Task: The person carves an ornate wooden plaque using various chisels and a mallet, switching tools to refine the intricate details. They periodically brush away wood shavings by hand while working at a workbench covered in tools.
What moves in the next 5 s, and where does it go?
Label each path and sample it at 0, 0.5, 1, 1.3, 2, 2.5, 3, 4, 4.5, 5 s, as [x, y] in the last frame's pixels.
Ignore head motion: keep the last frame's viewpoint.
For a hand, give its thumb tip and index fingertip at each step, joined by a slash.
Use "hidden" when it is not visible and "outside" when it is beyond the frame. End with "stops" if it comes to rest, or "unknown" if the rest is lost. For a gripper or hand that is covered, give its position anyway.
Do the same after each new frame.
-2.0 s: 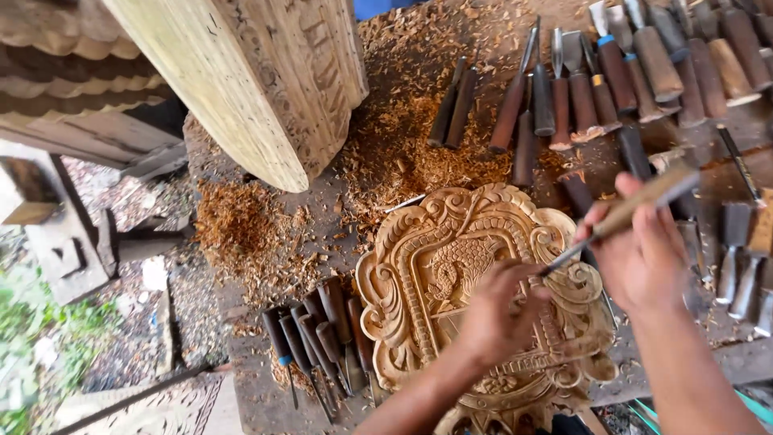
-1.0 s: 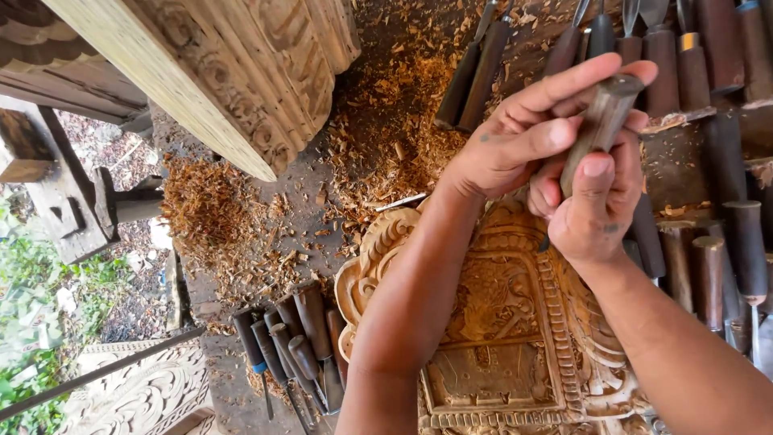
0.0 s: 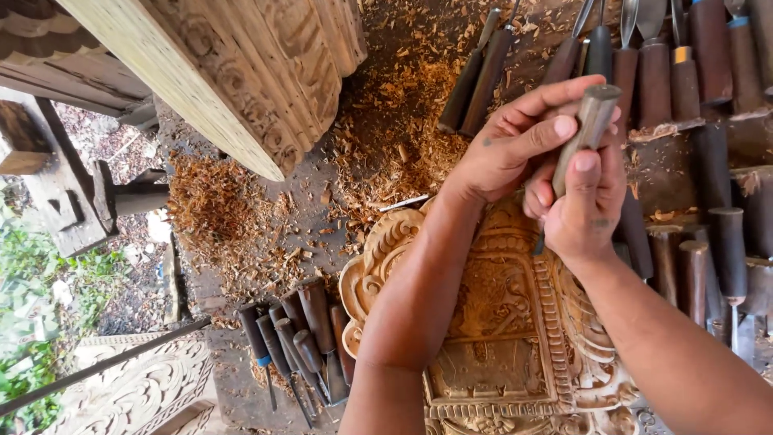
chisel with olive-brown wooden handle: [581, 151] [537, 153] [577, 155] [597, 158] outside [579, 398] [561, 396] [576, 401] [581, 387] [580, 403]
left hand: [569, 125]/[589, 92] [524, 128]/[562, 112] [555, 136]/[581, 116] [573, 148]/[605, 121] outside/[718, 425] outside/[601, 390] [532, 432]/[584, 380] outside/[589, 387] outside/[590, 382] outside/[602, 379]
right hand: [595, 162]/[564, 135] [548, 172]/[520, 136] [595, 165]/[555, 134] [613, 173]/[574, 154] outside outside/[586, 396] outside/[567, 392] outside/[592, 407] outside/[621, 416] outside

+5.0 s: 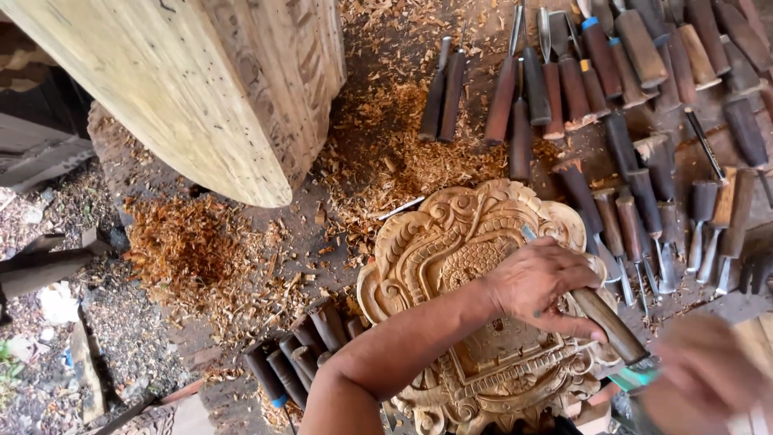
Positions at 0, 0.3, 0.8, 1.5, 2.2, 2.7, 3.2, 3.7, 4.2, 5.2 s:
chisel with olive-brown wooden handle: [588, 301] [584, 290] [579, 303] [580, 298] [572, 298] [659, 260] [511, 131] [496, 126] [495, 135] [511, 132]
left hand: [587, 340]/[592, 280] [585, 333]/[592, 275] [583, 337]/[580, 302] [587, 336]/[585, 292] [575, 337]/[581, 290] [644, 307]/[630, 248] [453, 193]/[449, 180] [459, 106]/[458, 79] [485, 134]/[479, 89] [495, 126]/[491, 101]
right hand: [668, 343]/[654, 327] [687, 357]/[671, 335] [593, 327]/[602, 303] [597, 318]/[602, 284] [581, 322]/[580, 281] [661, 267]/[644, 242] [522, 122]/[502, 94] [510, 116]/[480, 93] [513, 144]/[480, 132] [525, 134]/[500, 113]

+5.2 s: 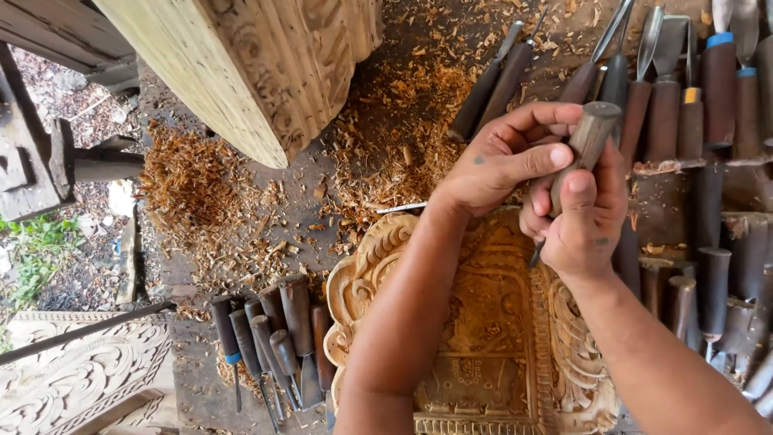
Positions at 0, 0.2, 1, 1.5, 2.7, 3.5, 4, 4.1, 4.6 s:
chisel with olive-brown wooden handle: [577, 169] [584, 171] [570, 174] [581, 188] [666, 294] [703, 320] [658, 319] [623, 353] [561, 167]
left hand: [561, 154]/[573, 120] [563, 165]/[582, 127] [548, 150]/[573, 132] [546, 173]/[567, 156] [537, 107]/[556, 117] [537, 113]/[552, 122] [531, 106]/[550, 113] [543, 102]/[560, 115] [533, 107]/[554, 112]
right hand: [586, 179]/[570, 139] [590, 190]/[579, 143] [584, 188]/[566, 130] [573, 221]/[564, 161] [714, 304]/[645, 278] outside/[673, 300] [696, 344]/[628, 299] [627, 372]/[587, 325] [587, 153]/[542, 147]

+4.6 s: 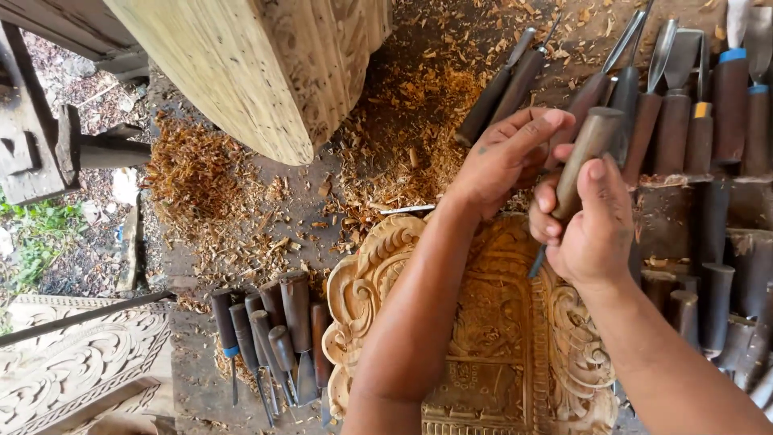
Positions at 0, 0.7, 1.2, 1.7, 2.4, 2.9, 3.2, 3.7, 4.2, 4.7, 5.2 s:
chisel with olive-brown wooden handle: [577, 175] [599, 181] [658, 234] [742, 417] [600, 419] [605, 403] [606, 397] [611, 402] [596, 407] [598, 403] [585, 405]
left hand: [550, 114]/[570, 120] [570, 169]/[592, 153] [513, 101]/[561, 131] [637, 312]/[660, 276] outside/[603, 408] outside/[608, 383] outside/[610, 384] outside/[620, 390] outside/[608, 404] outside/[608, 398] outside/[599, 400]
right hand: [605, 162]/[558, 154] [635, 187]/[580, 171] [697, 236]/[628, 228] outside outside/[624, 417] outside/[628, 398] outside/[628, 397] outside outside/[622, 406] [613, 432]/[627, 409] outside/[609, 409]

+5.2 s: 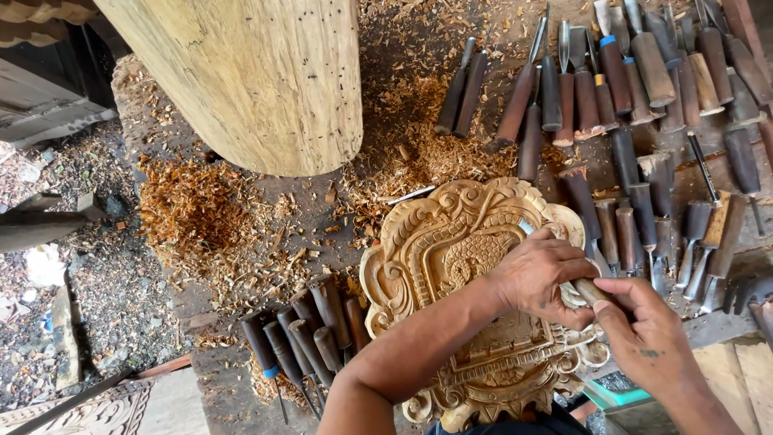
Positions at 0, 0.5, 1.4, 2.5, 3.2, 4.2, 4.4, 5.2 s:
chisel with olive-brown wooden handle: [582, 286] [583, 281] [620, 217] [593, 152] [580, 289] [574, 280] [577, 282] [579, 262]
left hand: [588, 320]/[589, 278] [592, 314]/[592, 271] [432, 297]/[432, 281] [423, 306]/[419, 296] [592, 300]/[610, 259] [605, 290]/[597, 235] [606, 290]/[597, 238] [608, 274]/[591, 232]
right hand: [598, 306]/[595, 285] [599, 301]/[602, 281] [660, 183]/[625, 177] [607, 137]/[587, 134] [597, 310]/[579, 288] [586, 296]/[569, 278] [590, 298]/[576, 280] [597, 275]/[579, 258]

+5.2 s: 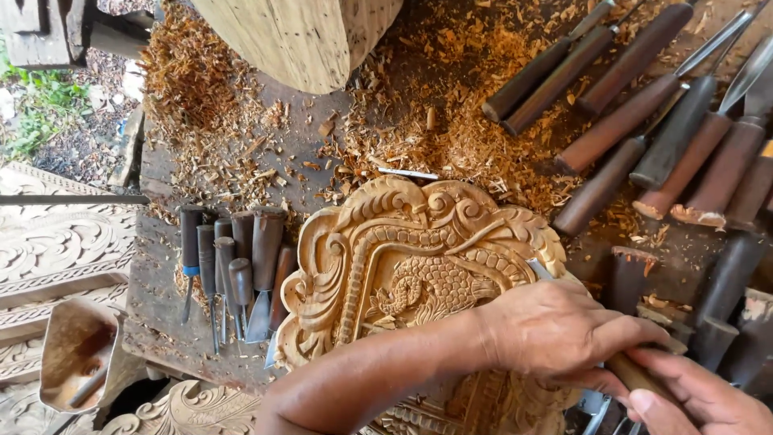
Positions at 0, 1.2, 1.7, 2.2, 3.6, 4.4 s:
chisel with olive-brown wooden handle: [616, 360] [612, 326] [608, 321] [614, 318] [592, 400] [592, 385]
left hand: [624, 405]/[651, 335] [617, 362]/[630, 288] [610, 361]/[612, 288] [614, 353]/[612, 282] outside/[633, 386] outside/[636, 355]
right hand: [640, 393]/[636, 357] [637, 350]/[618, 307] [644, 346]/[628, 307] [652, 336]/[627, 297] [607, 430]/[595, 386] [606, 414]/[592, 376]

